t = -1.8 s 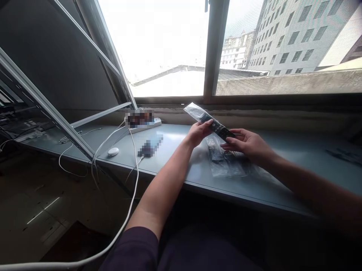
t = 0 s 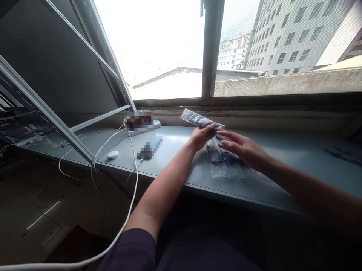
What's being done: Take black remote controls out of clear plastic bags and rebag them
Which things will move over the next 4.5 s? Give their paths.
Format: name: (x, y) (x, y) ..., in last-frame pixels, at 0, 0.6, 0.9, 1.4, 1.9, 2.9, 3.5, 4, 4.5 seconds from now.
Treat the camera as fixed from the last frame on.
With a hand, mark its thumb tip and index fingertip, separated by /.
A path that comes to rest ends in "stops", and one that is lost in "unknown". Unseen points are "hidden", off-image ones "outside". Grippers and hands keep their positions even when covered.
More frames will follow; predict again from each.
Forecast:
black remote control: (205, 123) (208, 124) (204, 122) (208, 112) (231, 128) (231, 135) (223, 133) (211, 135) (197, 152)
clear plastic bag: (202, 121) (206, 124) (203, 121) (208, 110) (233, 127) (231, 134) (226, 135) (212, 136) (198, 155)
left hand: (216, 124)/(215, 125) (218, 131)/(222, 129) (211, 132)/(212, 127) (214, 133)/(214, 130) (216, 138)/(219, 139) (222, 123)/(227, 127) (213, 119)/(212, 118) (209, 124)/(206, 124) (199, 134)/(200, 132)
right hand: (220, 141)/(216, 133) (223, 138)/(216, 135) (226, 133)/(223, 131) (223, 136)/(221, 131) (221, 139)/(219, 138) (227, 132)/(229, 137) (231, 126)/(222, 137) (219, 145)/(216, 136) (218, 148)/(214, 149)

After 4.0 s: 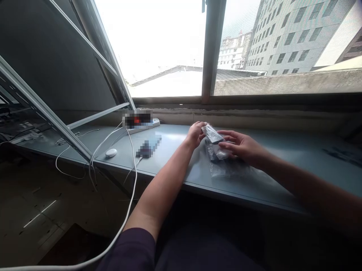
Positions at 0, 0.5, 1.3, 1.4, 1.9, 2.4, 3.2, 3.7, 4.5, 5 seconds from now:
black remote control: (211, 134) (197, 150) (199, 154) stops
clear plastic bag: (212, 135) (197, 154) (199, 158) stops
left hand: (208, 123)/(206, 122) (198, 133)/(199, 131) (208, 134)/(210, 135) (209, 136)/(210, 135) (206, 133)/(208, 134) (206, 133)/(208, 133) (202, 136)/(207, 135) (210, 136)/(211, 136) (211, 138)/(211, 136) (208, 135)/(210, 135)
right hand: (218, 144)/(215, 135) (217, 147)/(213, 148) (212, 166)/(204, 155) (212, 166)/(203, 154) (211, 165)/(202, 152) (209, 164)/(199, 152) (221, 151)/(211, 143) (223, 165)/(215, 145) (228, 141)/(221, 134) (235, 142)/(240, 137)

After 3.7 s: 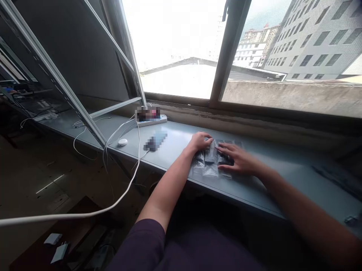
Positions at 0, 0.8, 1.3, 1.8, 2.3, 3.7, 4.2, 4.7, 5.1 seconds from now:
black remote control: hidden hidden (239, 151) (243, 144) (230, 149) (227, 152) stops
clear plastic bag: hidden hidden (243, 159) (245, 147) (231, 151) (228, 152) (226, 150) (225, 149) (224, 147)
left hand: (212, 139)/(213, 140) (213, 141)/(213, 139) (211, 138)/(212, 138) (210, 138)/(212, 138) (220, 131)/(213, 143) stops
right hand: (219, 167)/(215, 148) (227, 146)/(222, 139) (234, 148)/(240, 143) (239, 146)/(241, 146) (224, 149)/(223, 153) (220, 149)/(222, 154) (220, 148)/(222, 153) (221, 148)/(222, 152) (221, 148)/(221, 150)

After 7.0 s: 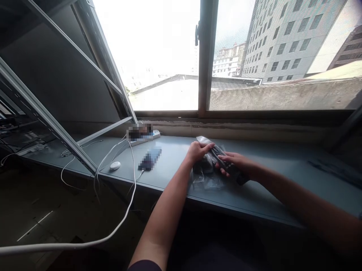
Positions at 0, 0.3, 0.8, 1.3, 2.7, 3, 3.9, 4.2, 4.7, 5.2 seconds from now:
black remote control: (229, 165) (228, 164) (229, 164) (234, 165) (232, 159) (234, 157) (236, 154) (237, 154) (235, 152) (233, 152)
clear plastic bag: (214, 151) (212, 151) (210, 149) (200, 142) (200, 146) (199, 145) (181, 143) (179, 147) (173, 159) (172, 158)
left hand: (215, 145)/(213, 151) (214, 143)/(212, 149) (213, 143)/(212, 148) (202, 135)/(203, 141) (188, 133)/(194, 130) (185, 133)/(191, 133) (182, 144)/(180, 143) (183, 145)/(177, 141) (182, 149)/(186, 144) (187, 150)/(186, 146)
right hand: (216, 158)/(216, 158) (217, 157)/(216, 158) (217, 157)/(216, 159) (220, 160)/(222, 164) (222, 155)/(216, 157) (222, 152)/(219, 155) (233, 142)/(222, 147) (233, 142)/(223, 145) (231, 144)/(226, 145) (233, 141)/(224, 141)

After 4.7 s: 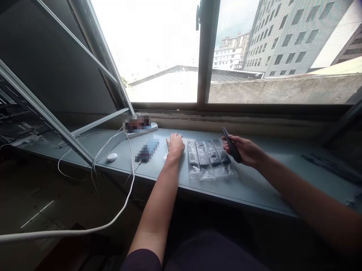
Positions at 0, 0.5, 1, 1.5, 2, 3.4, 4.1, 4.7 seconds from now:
left hand: (179, 142)/(184, 136) (184, 143)/(183, 139) (183, 141)/(180, 137) (184, 142)/(180, 140) (184, 142)/(180, 139) (190, 138)/(191, 136) (192, 139)/(193, 138) (193, 140)/(193, 139)
right hand: (228, 137)/(223, 138) (230, 134)/(221, 134) (227, 136)/(220, 137) (221, 148)/(219, 139) (220, 149)/(220, 144) (226, 146)/(225, 143) (223, 149)/(218, 149) (223, 168)/(215, 151)

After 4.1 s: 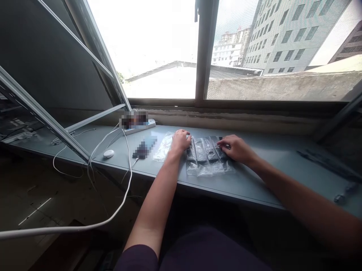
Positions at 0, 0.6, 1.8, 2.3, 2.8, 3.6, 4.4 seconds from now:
black remote control: (219, 149) (220, 150) (225, 134) (210, 139) (207, 139) (214, 147) (211, 147)
clear plastic bag: (222, 154) (221, 153) (224, 134) (211, 141) (207, 140) (213, 146) (209, 145)
left hand: (190, 136)/(191, 135) (191, 136)/(191, 136) (196, 134)/(198, 134) (196, 127)/(198, 130) (198, 125)/(196, 132) (202, 126)/(202, 137) (200, 126)/(196, 137)
right hand: (221, 146)/(216, 146) (220, 164)/(213, 148) (227, 134)/(227, 133) (215, 151)/(212, 149) (215, 145)/(214, 129) (211, 148)/(210, 152) (211, 151)/(209, 155)

